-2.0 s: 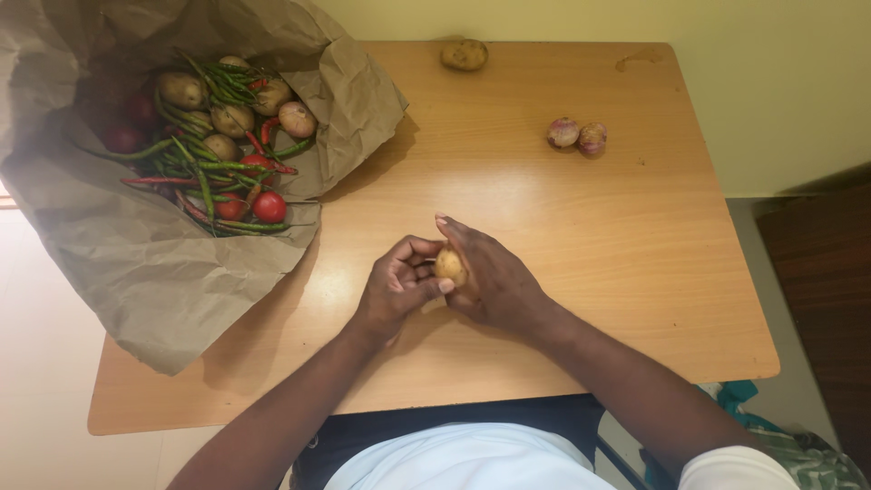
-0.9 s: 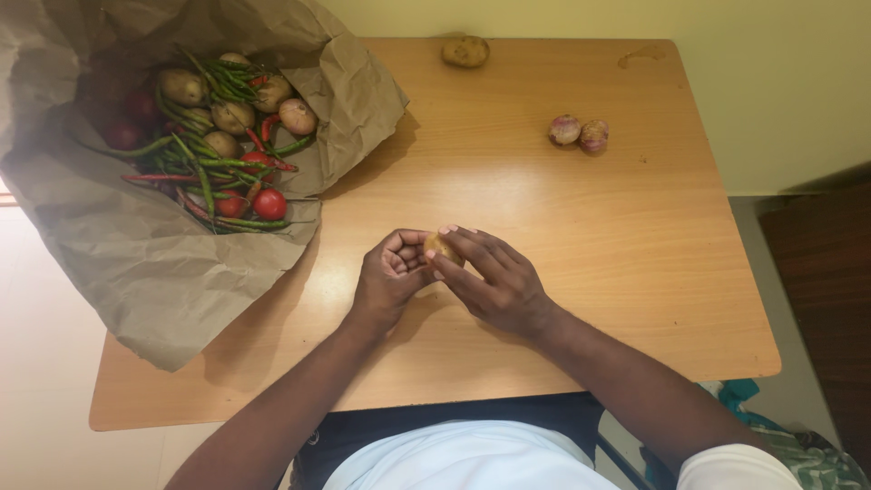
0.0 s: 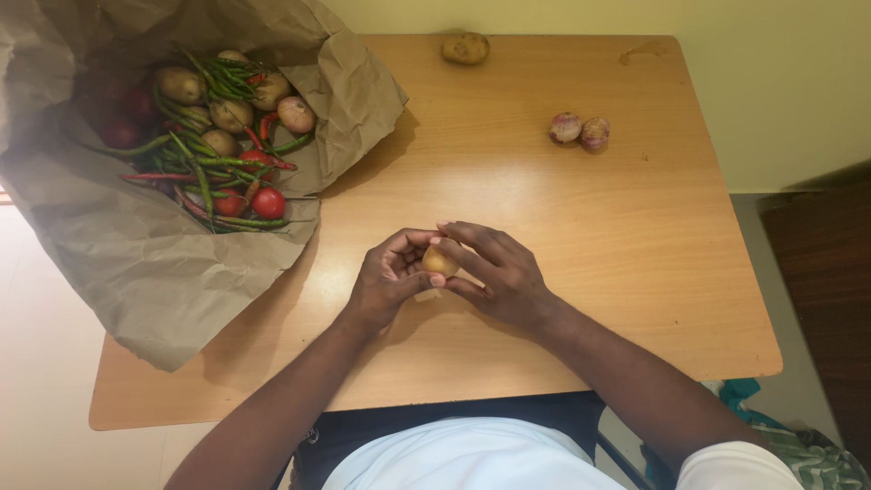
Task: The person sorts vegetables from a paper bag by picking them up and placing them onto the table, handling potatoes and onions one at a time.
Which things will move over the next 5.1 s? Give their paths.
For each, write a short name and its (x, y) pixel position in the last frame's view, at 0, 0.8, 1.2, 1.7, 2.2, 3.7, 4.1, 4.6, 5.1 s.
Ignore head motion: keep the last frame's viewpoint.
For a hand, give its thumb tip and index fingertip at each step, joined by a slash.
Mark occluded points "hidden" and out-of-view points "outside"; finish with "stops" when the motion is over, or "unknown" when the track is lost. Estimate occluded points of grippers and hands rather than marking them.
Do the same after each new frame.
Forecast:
left hand: (442, 277)/(439, 240) (448, 279)/(439, 251) (449, 280)/(441, 257) (454, 284)/(440, 249) (440, 271)/(439, 246) (426, 267)/(444, 226) (441, 278)/(440, 238) (446, 283)/(435, 243) (438, 276)/(429, 242)
right hand: (439, 285)/(436, 242) (437, 282)/(438, 232) (440, 289)/(429, 238) (440, 289)/(429, 240) (441, 283)/(432, 235) (441, 280)/(458, 227) (446, 281)/(447, 235) (442, 285)/(447, 225) (441, 283)/(454, 256)

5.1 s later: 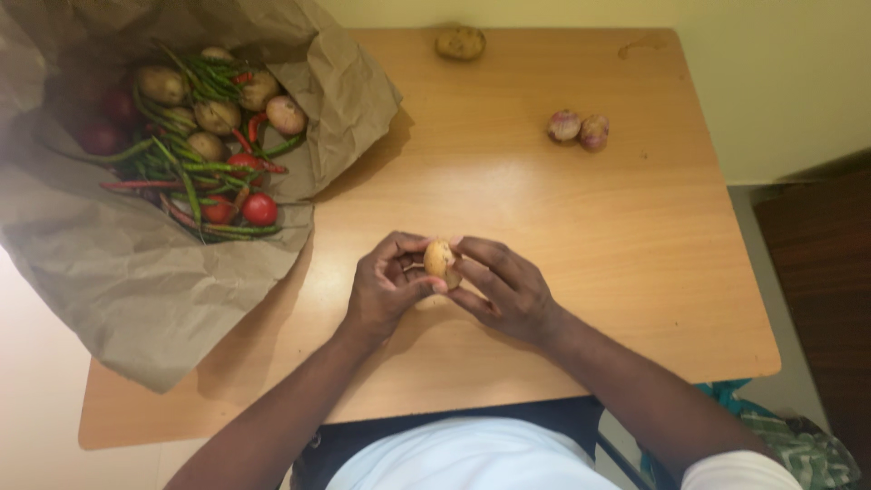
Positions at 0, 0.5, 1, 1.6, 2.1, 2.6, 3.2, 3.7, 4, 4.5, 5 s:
small light-brown potato: (441, 263) (441, 269) (443, 258) (453, 264) (446, 266) (451, 268) (449, 265) (481, 100) (470, 65) (457, 57) (453, 67)
left hand: (440, 280)/(432, 244) (446, 279)/(437, 246) (448, 280)/(438, 246) (454, 293)/(450, 244) (436, 266)/(442, 241) (442, 274)/(440, 245) (455, 280)/(439, 244) (451, 272)/(446, 248) (447, 274)/(442, 255) (451, 284)/(445, 268) (451, 283)/(445, 265)
right hand: (443, 287)/(458, 261) (442, 287)/(432, 255) (446, 286)/(440, 249) (444, 292)/(449, 219) (441, 294)/(443, 254) (444, 293)/(445, 239) (443, 287)/(440, 241) (475, 124)/(487, 72) (463, 86)/(477, 40) (447, 88)/(471, 37) (433, 89)/(450, 92)

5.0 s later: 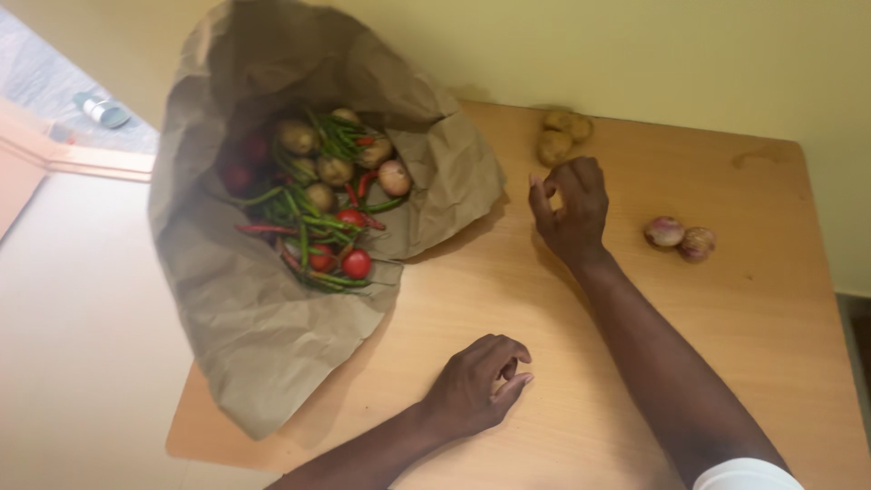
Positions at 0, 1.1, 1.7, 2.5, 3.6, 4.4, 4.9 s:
brown paper bag of vegetables: (310, 211) (289, 204) (288, 216) (308, 216) (287, 232) stops
left hand: (526, 381)/(522, 360) (512, 406)/(509, 383) (495, 398)/(489, 370) (423, 320)/(394, 287) (489, 378)/(487, 363) stops
right hand: (531, 179)/(548, 185) (424, 157)/(435, 126) (402, 184)/(394, 159) (394, 182)/(389, 162) (303, 240)/(294, 201) (363, 190)/(347, 179) (361, 180)/(338, 155)

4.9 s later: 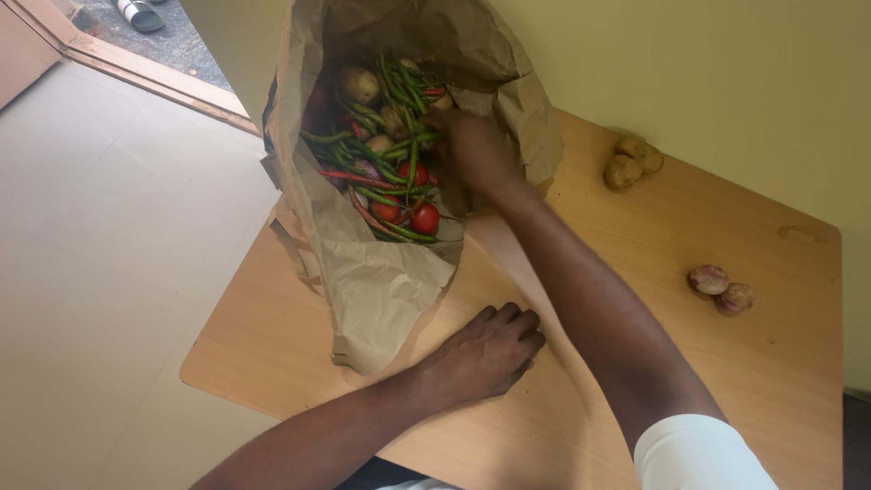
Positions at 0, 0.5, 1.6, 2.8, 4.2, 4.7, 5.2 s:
pale pinkish onion: (451, 136) (450, 139) (543, 314) (560, 366) (552, 352) (563, 366) (563, 370)
left hand: (528, 361)/(529, 347) (525, 366)/(530, 347) (515, 300)/(534, 308) (550, 359)/(556, 344) (550, 358)/(542, 339) (554, 381)/(552, 352) (553, 382)/(549, 349)
right hand: (439, 145)/(423, 115) (448, 132)/(440, 101) (550, 339)/(557, 292) (537, 383)/(565, 342) (539, 379)/(571, 358) (534, 386)/(559, 353) (535, 385)/(565, 351)

